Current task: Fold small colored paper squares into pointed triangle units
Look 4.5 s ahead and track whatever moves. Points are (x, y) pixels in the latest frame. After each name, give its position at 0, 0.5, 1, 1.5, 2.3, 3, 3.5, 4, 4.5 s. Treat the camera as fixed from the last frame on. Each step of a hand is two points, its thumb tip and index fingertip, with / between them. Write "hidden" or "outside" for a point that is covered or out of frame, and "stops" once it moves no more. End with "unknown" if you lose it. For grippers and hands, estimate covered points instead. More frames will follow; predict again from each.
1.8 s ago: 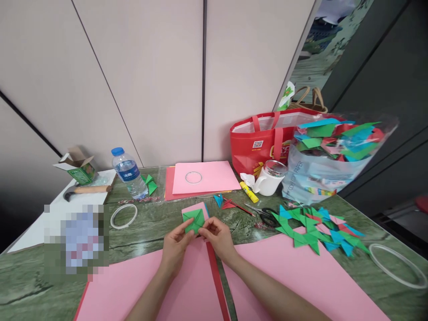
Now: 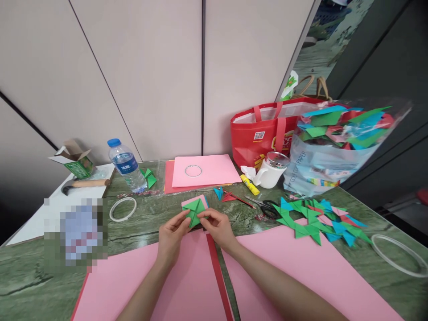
left hand: (191, 220)/(189, 211) (194, 223)/(191, 214) (196, 221)/(196, 231) (199, 223)/(199, 229) (197, 223)/(196, 217) (197, 224)/(194, 213) (197, 225)/(194, 214) (197, 225)/(194, 216) (196, 225)/(194, 221)
right hand: (201, 219)/(198, 218) (198, 225)/(199, 219) (199, 224)/(200, 218) (197, 227)/(200, 218) (197, 227)/(200, 219) (198, 224)/(202, 219) (200, 220)/(203, 215) (199, 220)/(209, 218) (201, 220)/(204, 213)

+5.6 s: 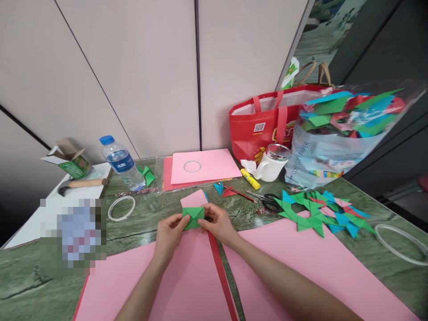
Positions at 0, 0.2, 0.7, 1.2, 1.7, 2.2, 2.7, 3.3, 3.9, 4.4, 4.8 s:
green origami paper: (193, 218) (192, 216) (194, 216) (196, 214) (194, 212) (194, 209) (196, 207) (196, 209) stops
left hand: (191, 216)/(191, 218) (190, 216)/(190, 220) (192, 219)/(191, 216) (192, 220)/(196, 217) (196, 224)/(202, 223) (192, 223)/(198, 220) (194, 221)/(194, 219) (196, 222)/(196, 221) (196, 222)/(192, 218) (195, 220)/(190, 217) (196, 220)/(187, 209)
right hand: (199, 221)/(200, 212) (198, 222)/(198, 211) (200, 219)/(197, 216) (200, 221)/(197, 216) (200, 222)/(198, 224) (200, 223)/(202, 218) (200, 221)/(203, 220) (201, 219)/(204, 219) (200, 220)/(204, 216) (200, 219)/(209, 215) (198, 221)/(201, 211)

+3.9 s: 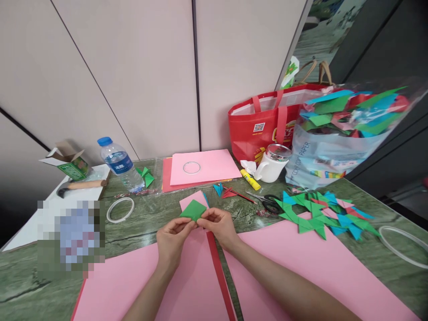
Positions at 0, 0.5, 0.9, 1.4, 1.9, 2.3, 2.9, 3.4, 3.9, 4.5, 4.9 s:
left hand: (194, 224)/(190, 220) (193, 223)/(188, 219) (194, 223)/(185, 211) (196, 227)/(192, 225) (196, 228)/(194, 223) (199, 230)/(196, 224) (196, 225)/(193, 226) (196, 224)/(195, 222) (197, 225)/(196, 221) stops

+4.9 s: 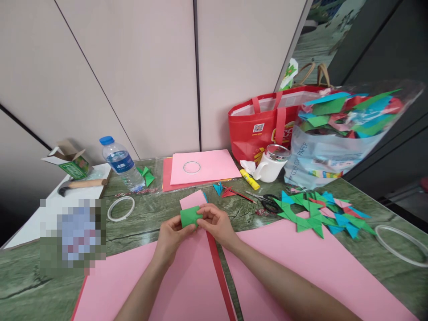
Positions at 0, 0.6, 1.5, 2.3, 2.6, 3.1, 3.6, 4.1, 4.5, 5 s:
left hand: (197, 225)/(196, 217) (195, 224)/(194, 217) (190, 215)/(192, 226) (193, 220)/(190, 215) (193, 223)/(193, 215) (189, 220)/(186, 213) (187, 221)/(189, 224) (194, 222)/(190, 204) (196, 224)/(190, 212) (197, 222)/(196, 227)
right hand: (198, 222)/(198, 214) (198, 223)/(199, 213) (196, 229)/(196, 215) (195, 229)/(196, 222) (197, 225)/(199, 223) (199, 222)/(199, 216) (199, 223)/(198, 224) (197, 228)/(194, 221) (198, 222)/(197, 212) (198, 222)/(199, 222)

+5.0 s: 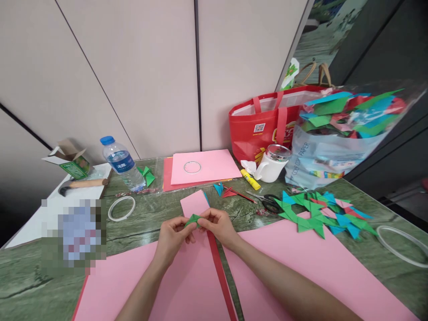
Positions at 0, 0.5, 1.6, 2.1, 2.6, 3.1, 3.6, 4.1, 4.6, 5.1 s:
right hand: (198, 222)/(199, 222) (198, 221)/(198, 219) (201, 217)/(200, 213) (198, 224)/(198, 213) (197, 226)/(197, 219) (199, 224)/(200, 220) (198, 225)/(200, 222) (200, 221)/(201, 218) (203, 216)/(199, 213) (199, 220)/(196, 216)

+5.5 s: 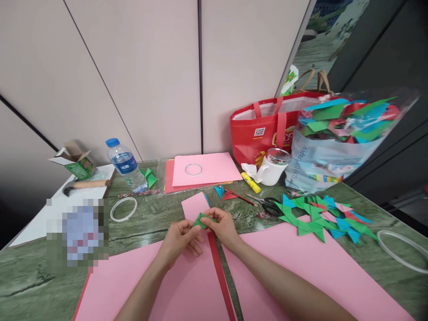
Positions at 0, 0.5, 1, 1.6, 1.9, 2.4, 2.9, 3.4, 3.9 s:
green origami paper: (199, 221) (201, 219) (199, 219) (198, 222) (198, 221) (191, 226) (193, 226) (195, 222) (197, 221)
left hand: (202, 225)/(202, 232) (200, 222)/(199, 231) (198, 224)/(200, 228) (199, 223)/(199, 228) (196, 219)/(196, 231) (191, 219)/(187, 218) (194, 219)/(193, 222) (198, 225)/(199, 220) (196, 224)/(197, 231)
right hand: (202, 220)/(203, 219) (203, 218)/(206, 211) (202, 221)/(207, 208) (201, 220)/(199, 220) (200, 225)/(197, 217) (195, 233)/(195, 223) (196, 232)/(195, 220) (200, 224)/(198, 218) (199, 225)/(199, 224)

